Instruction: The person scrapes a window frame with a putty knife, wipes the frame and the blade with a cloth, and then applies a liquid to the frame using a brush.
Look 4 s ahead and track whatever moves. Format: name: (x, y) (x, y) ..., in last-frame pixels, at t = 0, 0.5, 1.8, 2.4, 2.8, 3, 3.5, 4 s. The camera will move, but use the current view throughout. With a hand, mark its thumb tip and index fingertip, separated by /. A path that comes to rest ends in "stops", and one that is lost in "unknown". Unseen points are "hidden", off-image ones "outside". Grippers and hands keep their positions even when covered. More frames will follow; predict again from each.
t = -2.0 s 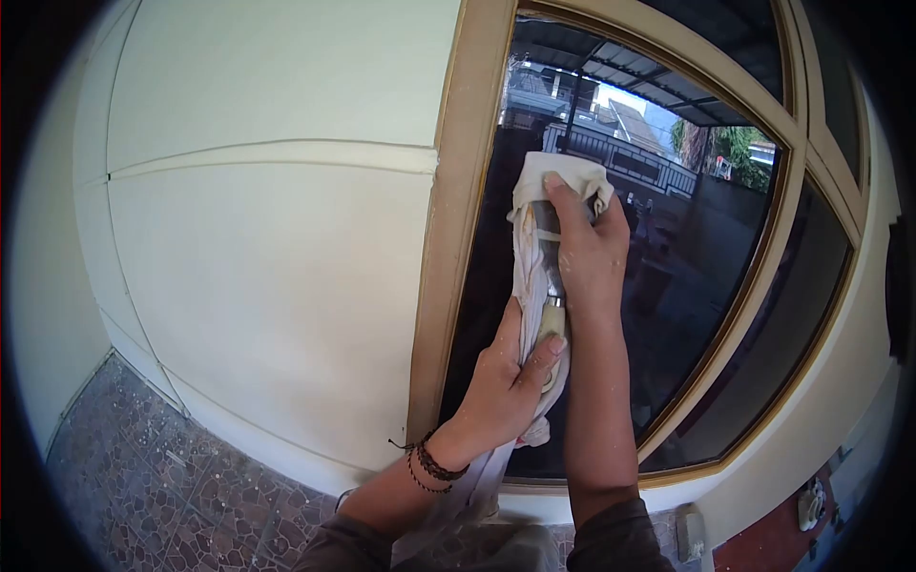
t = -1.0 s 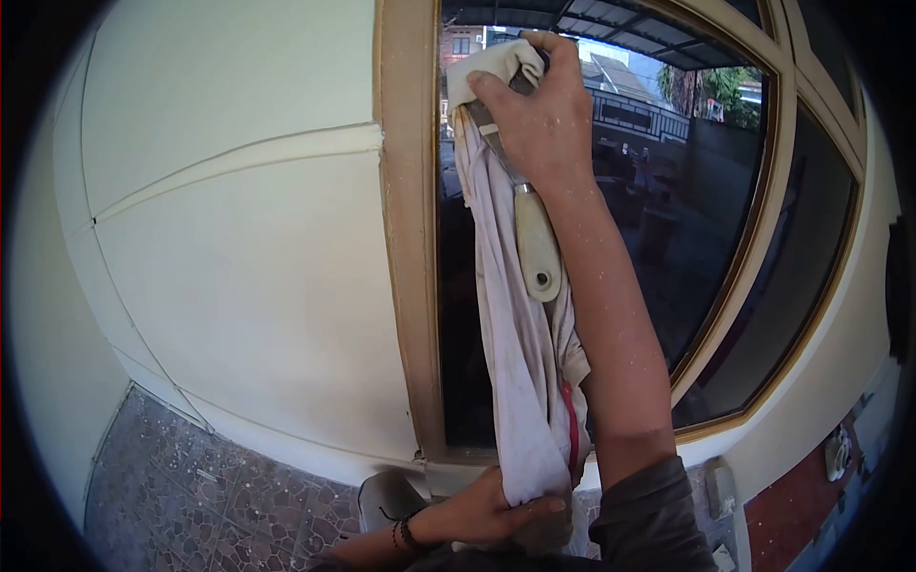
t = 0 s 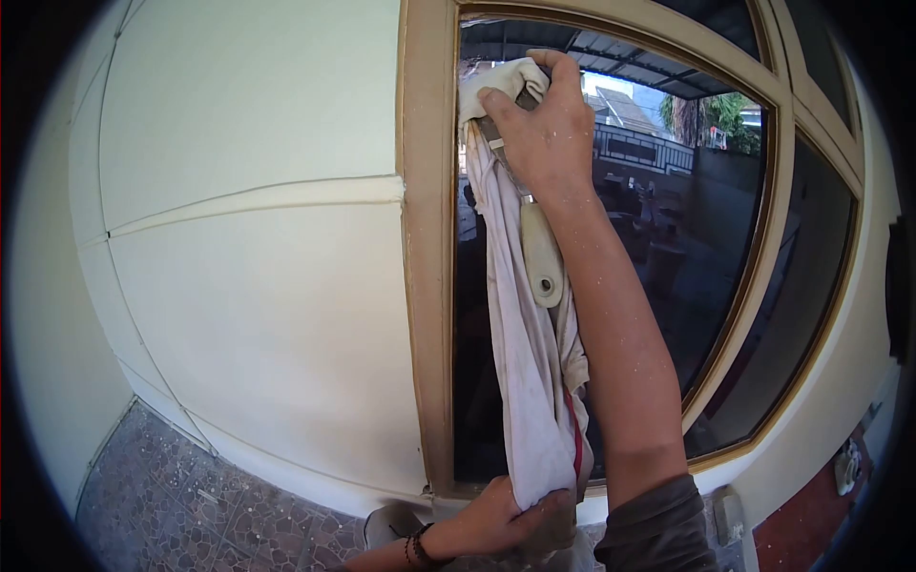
stained white cloth: (522, 300) (515, 284) (511, 252) (553, 353) (394, 543) (393, 545) (389, 546) (287, 542)
putty knife with cream handle: (528, 197) (531, 176) (530, 134) (600, 320) (429, 540) (436, 548) (427, 544) outside
left hand: (561, 500)/(569, 483) (559, 490)/(565, 474) (559, 465)/(563, 446) (503, 500)/(504, 475) (412, 546)/(386, 507) (389, 552)/(379, 532) (400, 553)/(371, 538) (259, 549)/(243, 531)
right hand: (498, 99)/(538, 62) (496, 78)/(538, 43) (500, 35)/(538, 5) (606, 193)/(634, 173) (403, 546)/(406, 499) (418, 558)/(414, 498) (443, 565)/(447, 526) outside

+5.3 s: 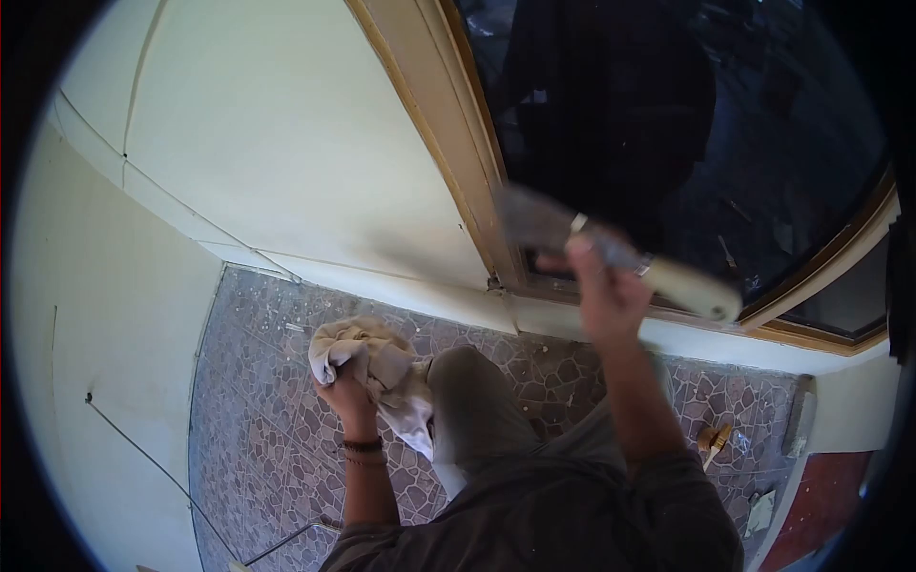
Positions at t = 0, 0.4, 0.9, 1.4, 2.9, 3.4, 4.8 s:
stained white cloth: (375, 369) (418, 391) stops
putty knife with cream handle: (618, 255) (622, 189) (616, 191) (630, 165) (623, 113) (626, 108) (604, 108)
left hand: (352, 351)/(340, 343) (416, 383)/(393, 362) (443, 301)/(445, 292) (536, 282)/(531, 259) unknown
right hand: (566, 251)/(558, 235) (568, 169)/(567, 154) (567, 168)/(568, 152) (571, 135)/(572, 118) (545, 84)/(547, 69) (547, 74)/(546, 60) (517, 63)/(521, 51)

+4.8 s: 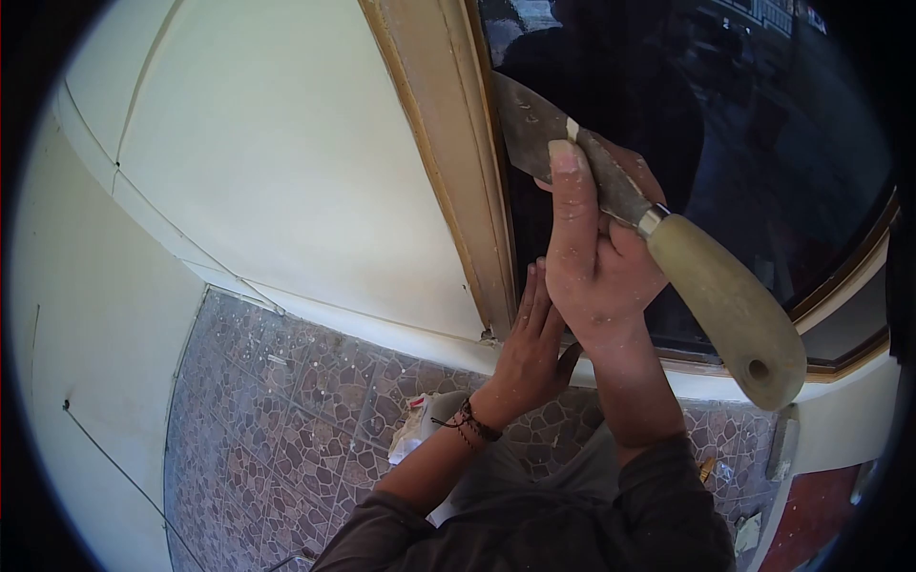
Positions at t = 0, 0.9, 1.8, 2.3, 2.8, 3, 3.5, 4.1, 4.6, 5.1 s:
stained white cloth: (412, 428) (412, 428) (412, 428) (412, 428) (415, 423) (443, 396) (562, 424) (530, 447) (537, 431) (537, 431)
putty knife with cream handle: (637, 209) (649, 207) (629, 399) (656, 405) (586, 425) (596, 428) (597, 444) (598, 463) stops
wide wooden paintbrush with red tip: (707, 470) (707, 470) (707, 470) (707, 470) (707, 470) (707, 470) (707, 470) (707, 470) (689, 481) (714, 499)
right hand: (562, 155)/(563, 138) (567, 153)/(564, 135) (585, 410)/(582, 397) (619, 408)/(617, 398) (587, 435)/(588, 429) (613, 444)/(613, 442) (551, 474)/(541, 460) (708, 437)/(705, 437) (683, 493)/(687, 494) (722, 513)/(723, 511)

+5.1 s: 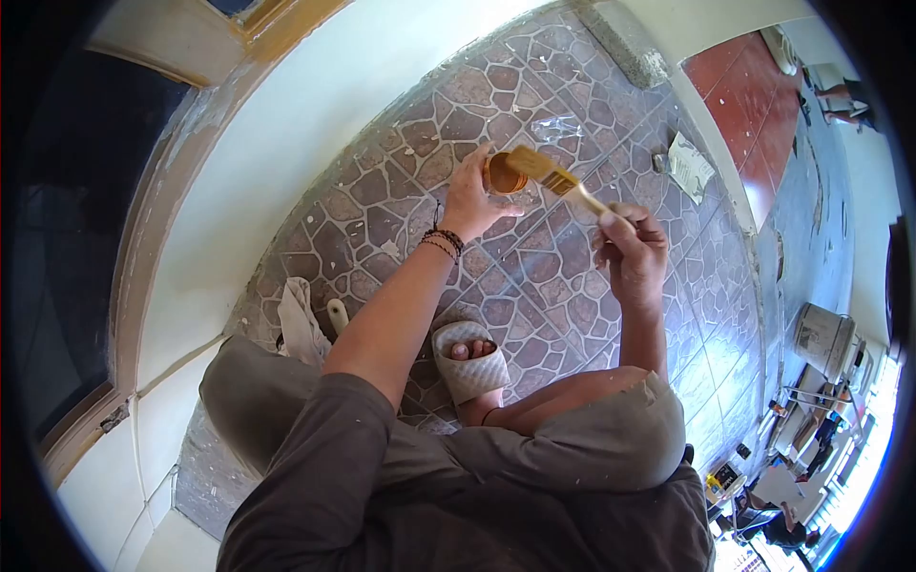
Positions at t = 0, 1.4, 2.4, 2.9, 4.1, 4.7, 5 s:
wide wooden paintbrush with red tip: (572, 190) (494, 194) (472, 208) (513, 188) (680, 187) hidden hidden
small can of ochre paint: (504, 174) (464, 190) (450, 181) (453, 183) (525, 199) (512, 204) (512, 204)
left hand: (518, 208)/(490, 146) (475, 209)/(453, 162) (469, 214)/(441, 163) (468, 210)/(438, 160) (532, 228)/(514, 173) (312, 337)/(288, 294) (167, 433)/(149, 404)
right hand: (604, 218)/(604, 210) (500, 204)/(503, 184) (496, 229)/(479, 216) (553, 186)/(537, 176) (711, 209)/(702, 195) unknown

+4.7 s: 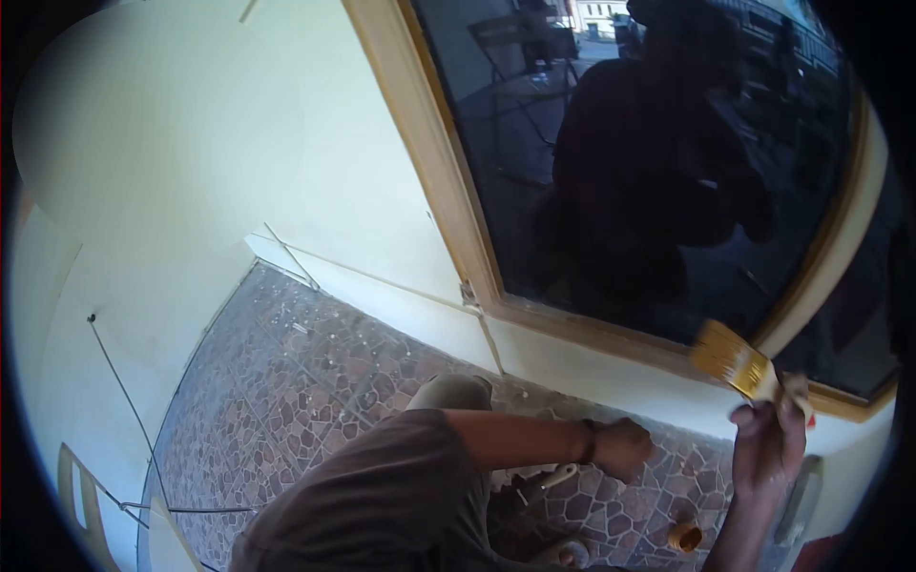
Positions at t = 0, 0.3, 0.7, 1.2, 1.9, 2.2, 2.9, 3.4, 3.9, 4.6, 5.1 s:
wide wooden paintbrush with red tip: (759, 382) (562, 169) (514, 163) (506, 149) (501, 126) (501, 144) (505, 141) (509, 164) (509, 176) (510, 170) (482, 171)
left hand: (622, 478)/(637, 455) (554, 396)/(557, 372) (470, 253)/(461, 251) (475, 231)/(444, 189) (467, 231)/(445, 192) (465, 231)/(445, 192) stops
right hand: (790, 402)/(782, 377) (591, 196)/(597, 175) (525, 192)/(538, 180) (516, 178)/(534, 164) (514, 153)/(535, 139) (510, 164)/(527, 157) (518, 166)/(535, 155) (519, 182)/(534, 176) (517, 192)/(532, 189) (517, 189)/(531, 183) (478, 199)/(491, 190)

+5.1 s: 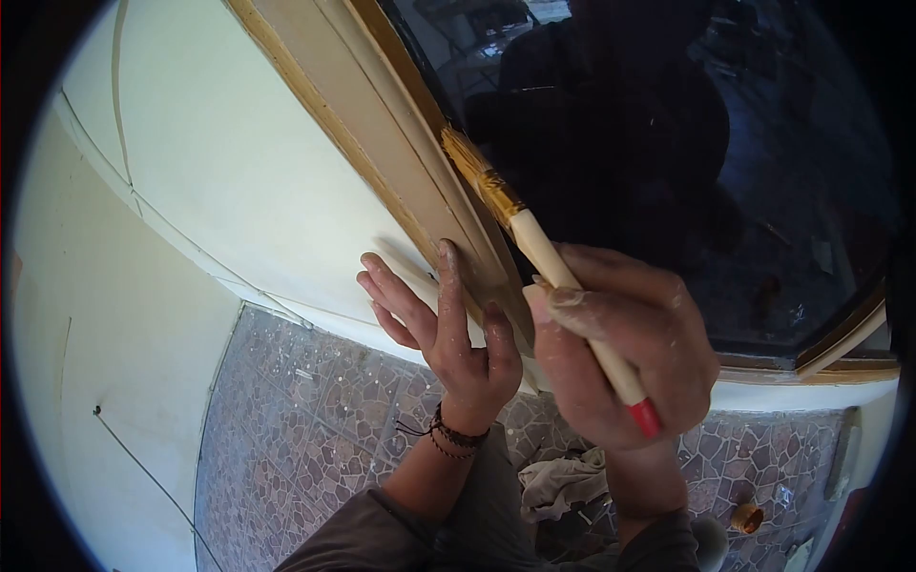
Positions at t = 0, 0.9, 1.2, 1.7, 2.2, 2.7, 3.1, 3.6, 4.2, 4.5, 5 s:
wide wooden paintbrush with red tip: (532, 243) (553, 225) (558, 216) (564, 232) (567, 254) (571, 269) (577, 286) (561, 243) (553, 192) (550, 163) (553, 126)
right hand: (530, 301)/(568, 299) (566, 267)/(593, 256) (578, 254)/(602, 240) (585, 262)/(608, 246) (585, 277)/(605, 264) (588, 292)/(599, 274) (596, 299)/(604, 291) (572, 259)/(589, 247) (570, 206)/(589, 183) (560, 171)/(579, 139) (571, 136)/(597, 110)

